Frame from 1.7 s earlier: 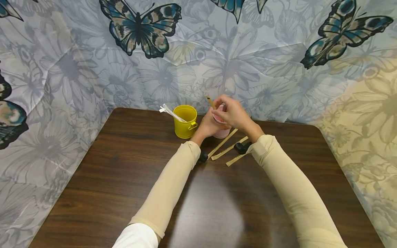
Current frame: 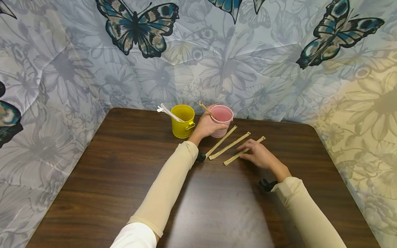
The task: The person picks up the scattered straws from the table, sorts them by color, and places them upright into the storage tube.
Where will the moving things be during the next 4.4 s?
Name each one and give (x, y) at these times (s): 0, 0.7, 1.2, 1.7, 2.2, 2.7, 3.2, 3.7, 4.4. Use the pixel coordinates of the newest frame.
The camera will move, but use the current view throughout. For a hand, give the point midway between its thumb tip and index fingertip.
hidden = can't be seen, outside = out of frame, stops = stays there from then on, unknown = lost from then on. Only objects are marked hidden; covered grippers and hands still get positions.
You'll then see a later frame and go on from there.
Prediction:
brown paper-wrapped straw: (244, 151) (247, 156) (246, 159) (248, 157) (243, 132) (234, 107) (222, 104) (212, 112) (209, 112)
right hand: (245, 153) (244, 159) (242, 160) (244, 158) (246, 132) (237, 107) (224, 100) (218, 111) (233, 127)

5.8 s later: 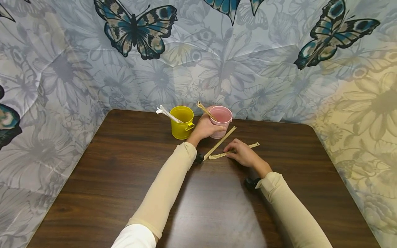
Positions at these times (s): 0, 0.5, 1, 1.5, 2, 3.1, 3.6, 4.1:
brown paper-wrapped straw: (234, 152) (235, 152) (235, 144) (234, 121) (225, 104) (209, 114) hidden hidden
right hand: (231, 154) (231, 155) (235, 146) (237, 123) (231, 103) (225, 114) (226, 140) (222, 149)

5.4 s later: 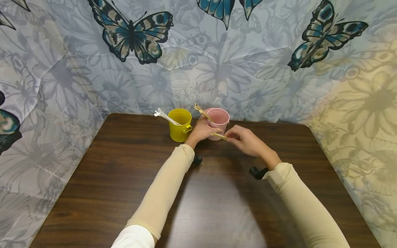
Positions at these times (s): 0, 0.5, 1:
brown paper-wrapped straw: (227, 138) (229, 102) (215, 110)
right hand: (231, 139) (233, 100) (219, 108)

